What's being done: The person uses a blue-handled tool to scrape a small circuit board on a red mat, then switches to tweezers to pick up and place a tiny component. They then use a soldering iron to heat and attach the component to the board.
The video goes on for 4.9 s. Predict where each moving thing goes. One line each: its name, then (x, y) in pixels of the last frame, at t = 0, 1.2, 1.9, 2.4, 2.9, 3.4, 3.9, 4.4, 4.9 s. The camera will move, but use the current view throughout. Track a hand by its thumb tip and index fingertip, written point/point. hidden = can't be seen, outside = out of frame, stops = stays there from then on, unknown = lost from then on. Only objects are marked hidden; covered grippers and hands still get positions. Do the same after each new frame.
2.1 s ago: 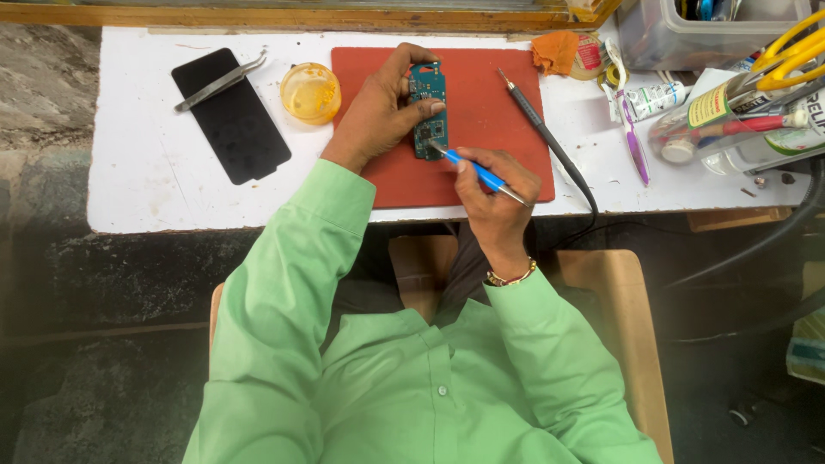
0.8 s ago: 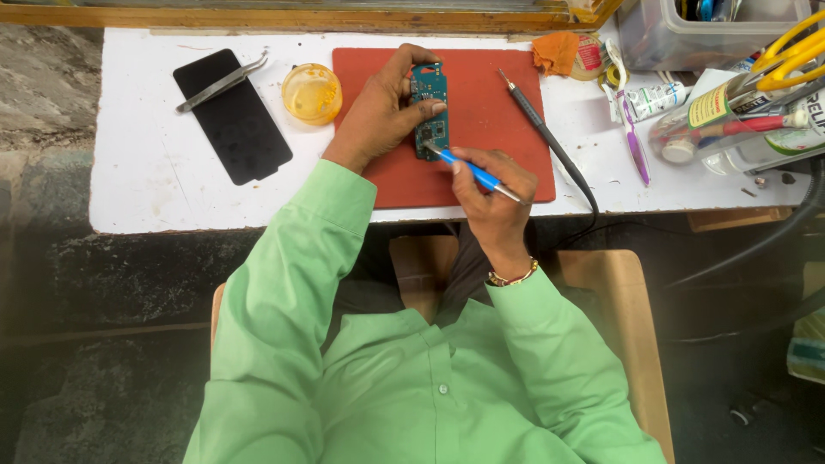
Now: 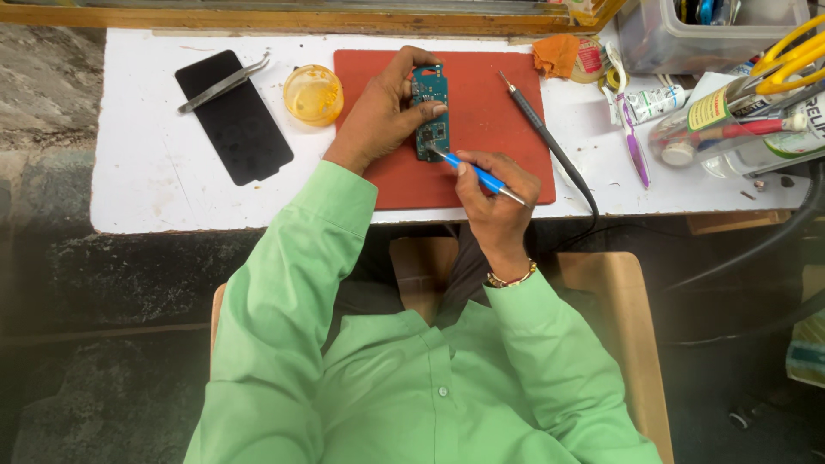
blue-handled scraper tool: (478, 175) (457, 193) (462, 189) stops
left hand: (453, 103)/(445, 58) (445, 94)/(425, 59) (443, 96)/(424, 62) (443, 96)/(424, 62) (445, 94)/(427, 60) (450, 99)/(436, 60) stops
right hand: (464, 164)/(464, 153) (443, 180)/(442, 164) (450, 175)/(451, 157) (447, 178)/(448, 160) (449, 178)/(453, 163) stops

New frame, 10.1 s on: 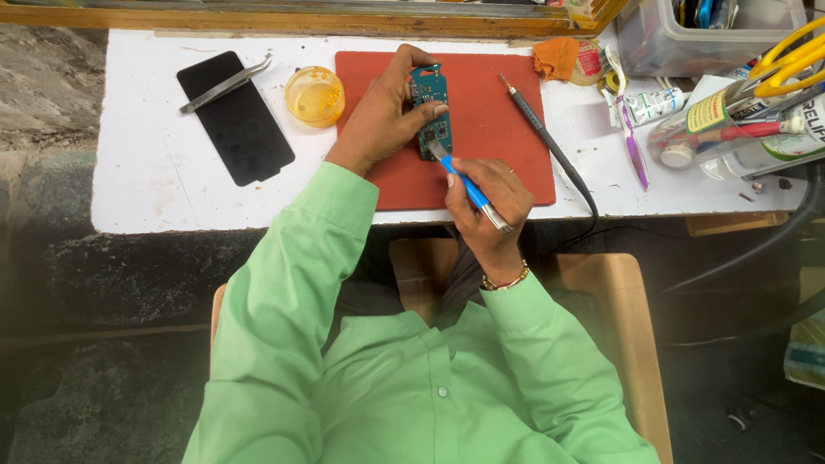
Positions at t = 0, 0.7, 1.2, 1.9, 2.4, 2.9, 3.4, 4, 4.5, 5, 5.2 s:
blue-handled scraper tool: (468, 187) (470, 189) (470, 189) (469, 190) (470, 186) (519, 182) (505, 184) (470, 191) stops
left hand: (452, 102)/(440, 62) (451, 104)/(439, 63) (451, 104)/(440, 61) (453, 104)/(442, 60) (452, 104)/(441, 62) (448, 83)/(434, 45) (457, 97)/(449, 53) (456, 105)/(446, 62) stops
right hand: (455, 173)/(459, 161) (454, 175)/(458, 163) (455, 173)/(459, 161) (454, 174)/(458, 165) (457, 173)/(460, 164) (513, 167)/(510, 160) (491, 167)/(496, 156) (456, 175)/(460, 168) stops

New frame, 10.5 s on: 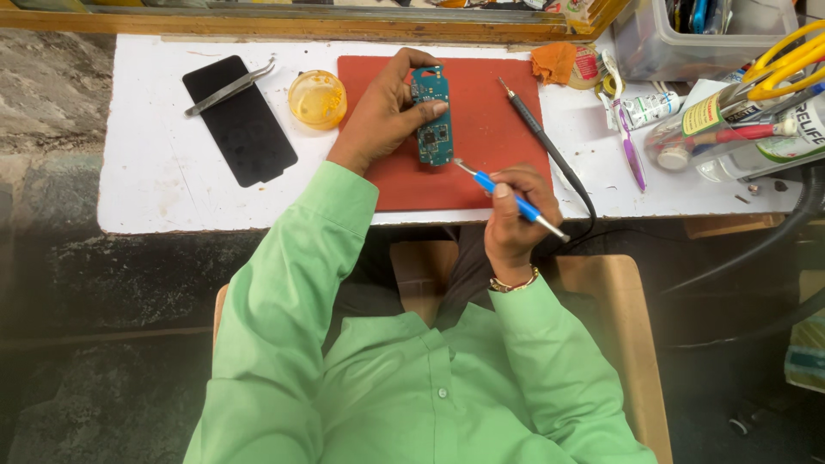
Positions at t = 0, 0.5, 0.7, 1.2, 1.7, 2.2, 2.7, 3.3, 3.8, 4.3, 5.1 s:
small teal circuit board: (432, 115) (428, 114) (428, 114) (429, 123) (434, 127) (439, 137) (440, 134) (442, 141) stops
blue-handled scraper tool: (511, 198) (519, 194) (517, 194) (508, 180) (610, 126) (587, 124) (578, 120) (580, 130) stops
curved metal tweezers: (231, 88) (231, 88) (231, 88) (231, 88) (231, 88) (231, 88) (231, 88) (231, 84) (281, 107) (493, 232) (463, 177)
small jar of yellow flux: (317, 99) (317, 99) (317, 99) (317, 99) (317, 99) (317, 99) (317, 99) (317, 99) (317, 99) (317, 99) (372, 134)
left hand: (461, 97)/(453, 53) (451, 93)/(439, 55) (450, 95)/(439, 56) (455, 107)/(449, 64) (451, 120)/(446, 71) (457, 129)/(451, 83) (444, 126)/(445, 76) (236, 96)/(220, 73) (276, 119)/(267, 110) (477, 293)/(443, 229) (384, 172)/(347, 100)
right hand: (502, 182)/(499, 176) (510, 180)/(505, 175) (507, 181)/(503, 175) (495, 170)/(512, 168) (614, 124)/(609, 111) (585, 132)/(598, 126) (571, 127)/(587, 119) (579, 179)/(585, 168) (526, 218)/(532, 204) (463, 212)/(468, 188) (441, 179)/(445, 162)

